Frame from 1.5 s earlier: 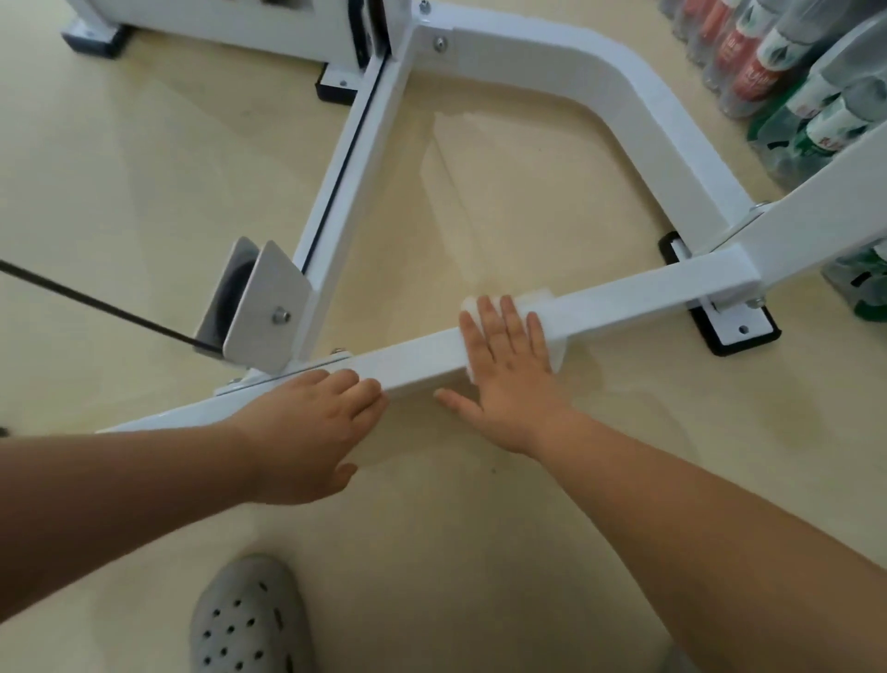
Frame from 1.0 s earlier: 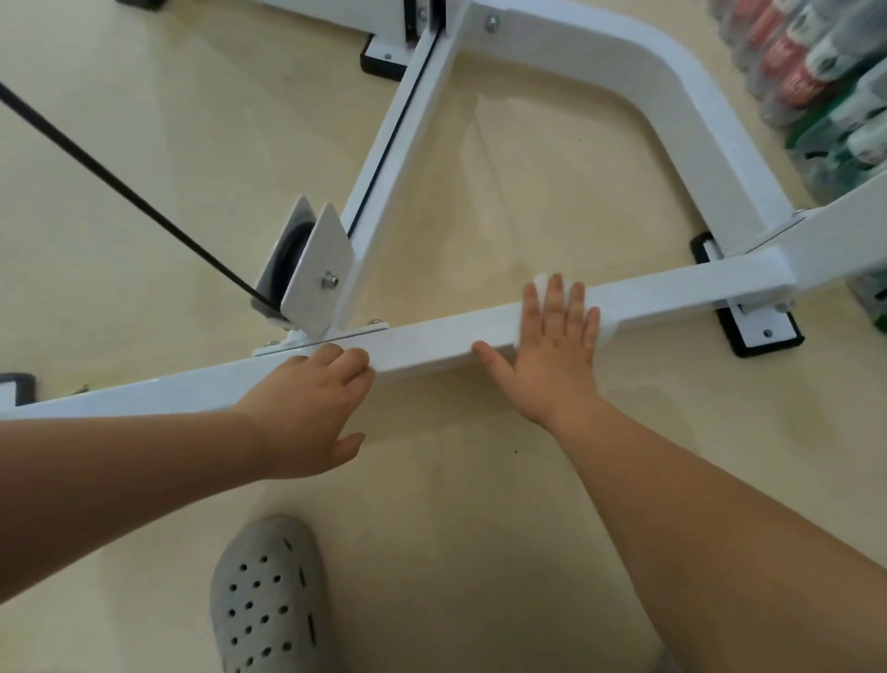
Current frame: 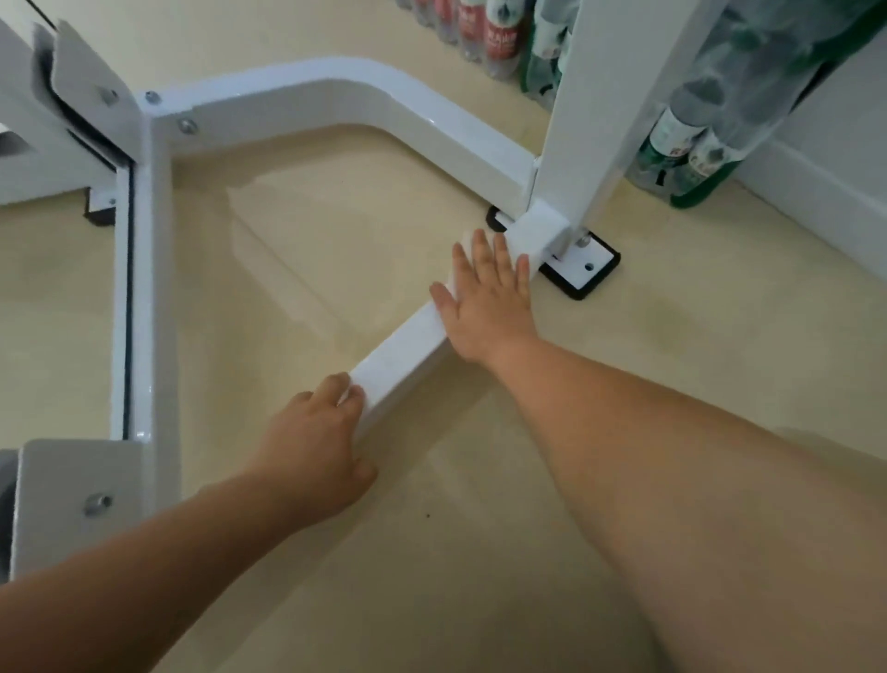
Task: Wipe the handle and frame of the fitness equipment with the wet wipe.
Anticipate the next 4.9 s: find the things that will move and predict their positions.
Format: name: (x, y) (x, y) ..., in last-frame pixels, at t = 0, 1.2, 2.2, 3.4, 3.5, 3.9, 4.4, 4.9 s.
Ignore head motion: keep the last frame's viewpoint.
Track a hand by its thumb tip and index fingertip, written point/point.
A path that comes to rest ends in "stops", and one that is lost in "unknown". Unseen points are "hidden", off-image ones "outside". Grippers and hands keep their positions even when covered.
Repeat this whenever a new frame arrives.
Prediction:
white wet wipe: (485, 264) (408, 328) (117, 627) outside outside outside (106, 613) (288, 465)
left hand: (379, 463)/(364, 385) (352, 473)/(344, 390) outside outside outside outside outside (196, 658)/(195, 553)
right hand: (438, 281)/(464, 242) (348, 382)/(386, 310) outside/(65, 630) outside outside outside (171, 633)/outside (303, 552)/(250, 462)

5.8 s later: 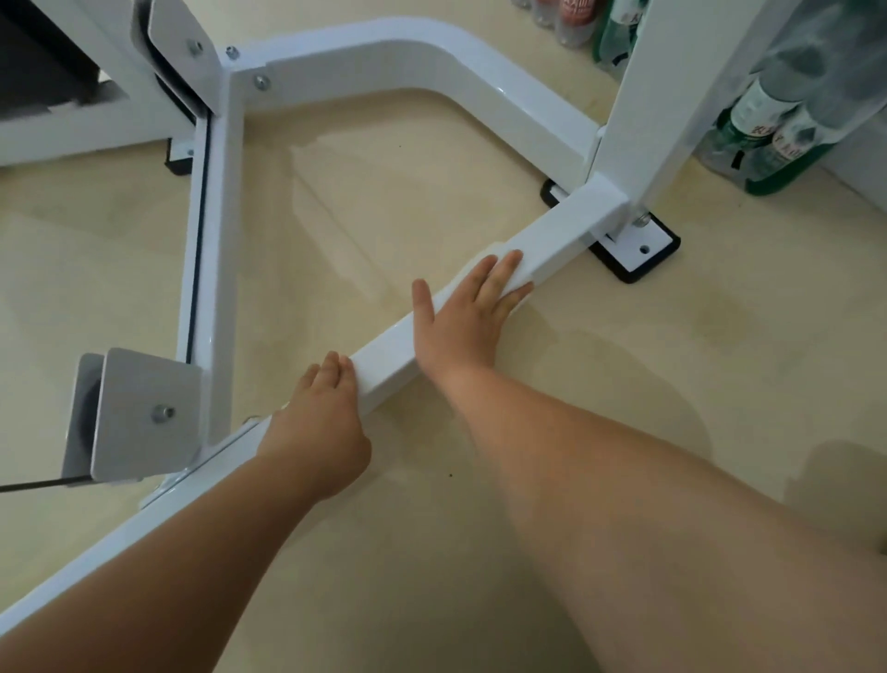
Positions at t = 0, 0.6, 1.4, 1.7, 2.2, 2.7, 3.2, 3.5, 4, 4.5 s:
white wet wipe: (480, 272) (559, 209) (498, 254) (572, 199) (534, 224) (523, 221) outside outside hidden hidden
left hand: (352, 429)/(341, 355) (418, 363)/(429, 325) (419, 367)/(427, 316) (420, 369)/(427, 314) (427, 370)/(427, 310) (402, 353)/(416, 267) (681, 52)/outside unknown
right hand: (418, 279)/(493, 264) (507, 221)/(572, 206) (470, 300)/(483, 256) (523, 225)/(549, 219) (507, 264)/(518, 218) (529, 216)/(501, 225) outside outside unknown

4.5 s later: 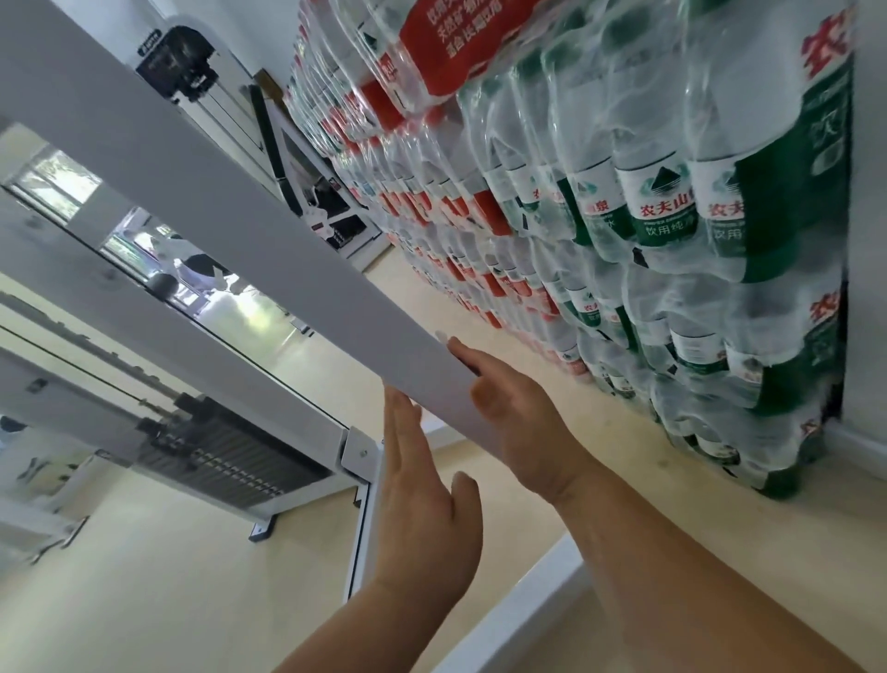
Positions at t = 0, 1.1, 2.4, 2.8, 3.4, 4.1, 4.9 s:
white wet wipe: (445, 341) (619, 476) (394, 293) outside outside outside hidden
left hand: (455, 476)/(401, 366) (596, 534)/(616, 465) (328, 402)/(323, 304) (29, 221)/(20, 43) outside outside unknown
right hand: (467, 377)/(445, 335) (606, 470)/(591, 477) (431, 270)/(406, 294) outside/(137, 69) outside outside unknown

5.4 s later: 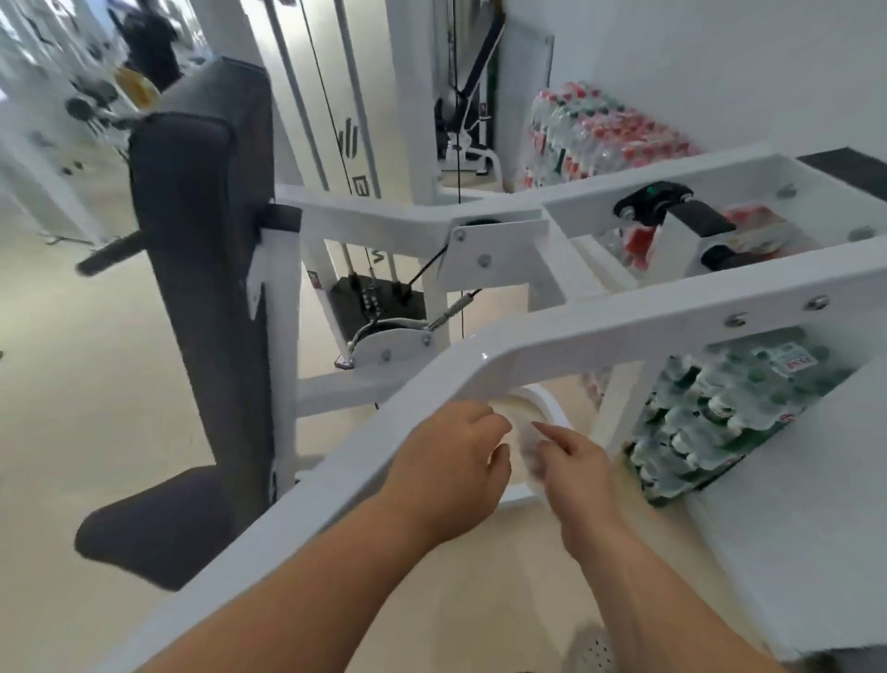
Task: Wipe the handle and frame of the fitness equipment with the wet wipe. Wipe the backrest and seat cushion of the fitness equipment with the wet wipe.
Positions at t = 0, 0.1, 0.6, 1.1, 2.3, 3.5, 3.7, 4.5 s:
white wet wipe: (529, 441) (504, 463) (317, 497) outside outside (97, 334) (105, 316) (182, 152)
left hand: (501, 445)/(497, 444) (468, 462)/(466, 462) (121, 606)/(147, 586) outside outside (42, 315)/(74, 295) (72, 278)/(104, 260) (182, 220)/(204, 161)
right hand: (543, 446)/(529, 420) (515, 447)/(501, 434) (314, 541)/(311, 492) outside outside (86, 331)/(119, 319) (90, 313)/(127, 303) (198, 180)/(199, 117)

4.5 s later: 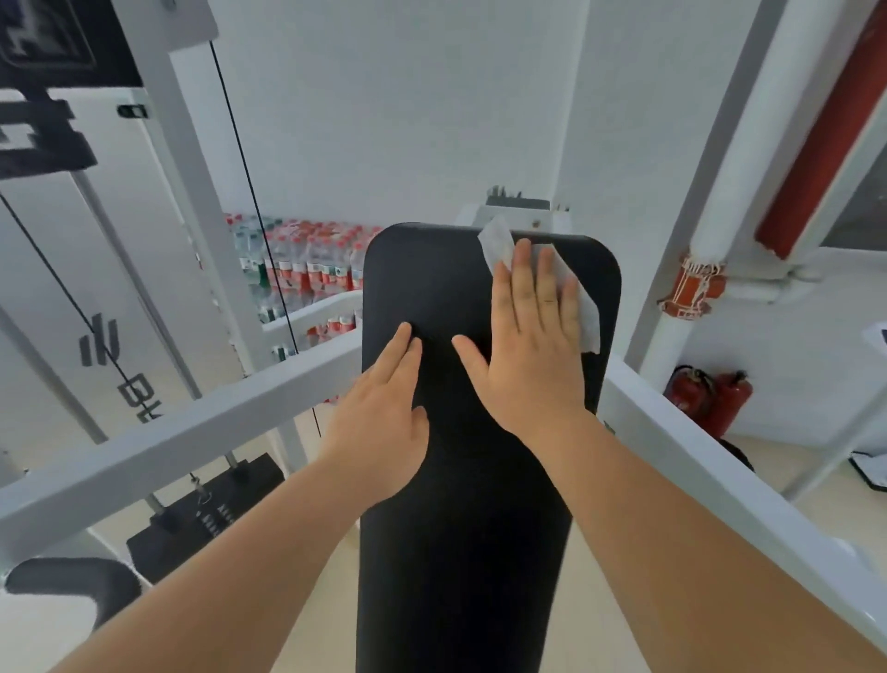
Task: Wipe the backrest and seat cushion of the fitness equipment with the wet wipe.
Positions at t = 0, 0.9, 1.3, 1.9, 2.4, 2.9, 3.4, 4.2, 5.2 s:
white wet wipe: (541, 282) (456, 339) (443, 276) (464, 291) (523, 313) (434, 440) (409, 417) (534, 443) (419, 485)
left hand: (423, 401)/(415, 328) (378, 424)/(401, 389) (368, 448)/(386, 399) (358, 471)/(379, 418) (356, 483)/(377, 432) (356, 523)/(379, 466) (354, 541)/(383, 489) (384, 551)/(391, 486) (377, 579)/(375, 514)
right hand: (465, 331)/(510, 259) (426, 398)/(420, 334) (391, 332)/(404, 261) (402, 345)/(432, 271) (459, 355)/(496, 288) (413, 500)/(400, 438) (377, 471)/(374, 412) (473, 488)/(519, 436) (389, 546)/(385, 485)

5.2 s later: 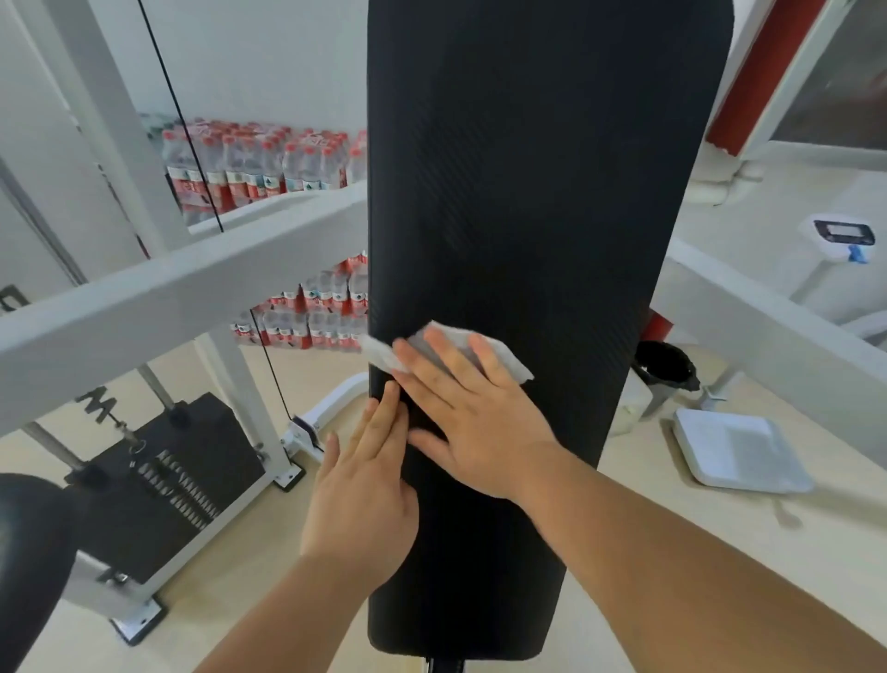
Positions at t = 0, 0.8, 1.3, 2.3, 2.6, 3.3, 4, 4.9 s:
white wet wipe: (446, 354) (475, 396) (432, 387) (457, 437) (533, 455) (494, 513) (417, 578) (488, 631)
left hand: (405, 466)/(398, 388) (405, 496)/(396, 416) (403, 531)/(397, 453) (431, 569)/(403, 496) (437, 597)/(401, 536) (430, 645)/(398, 573) outside/(389, 629) outside/(379, 644)
right hand: (415, 429)/(404, 357) (454, 459)/(432, 396) (403, 454)/(389, 390) (398, 490)/(418, 417) (464, 485)/(501, 423) (431, 545)/(462, 487) (387, 620)/(384, 574) outside/(462, 632)

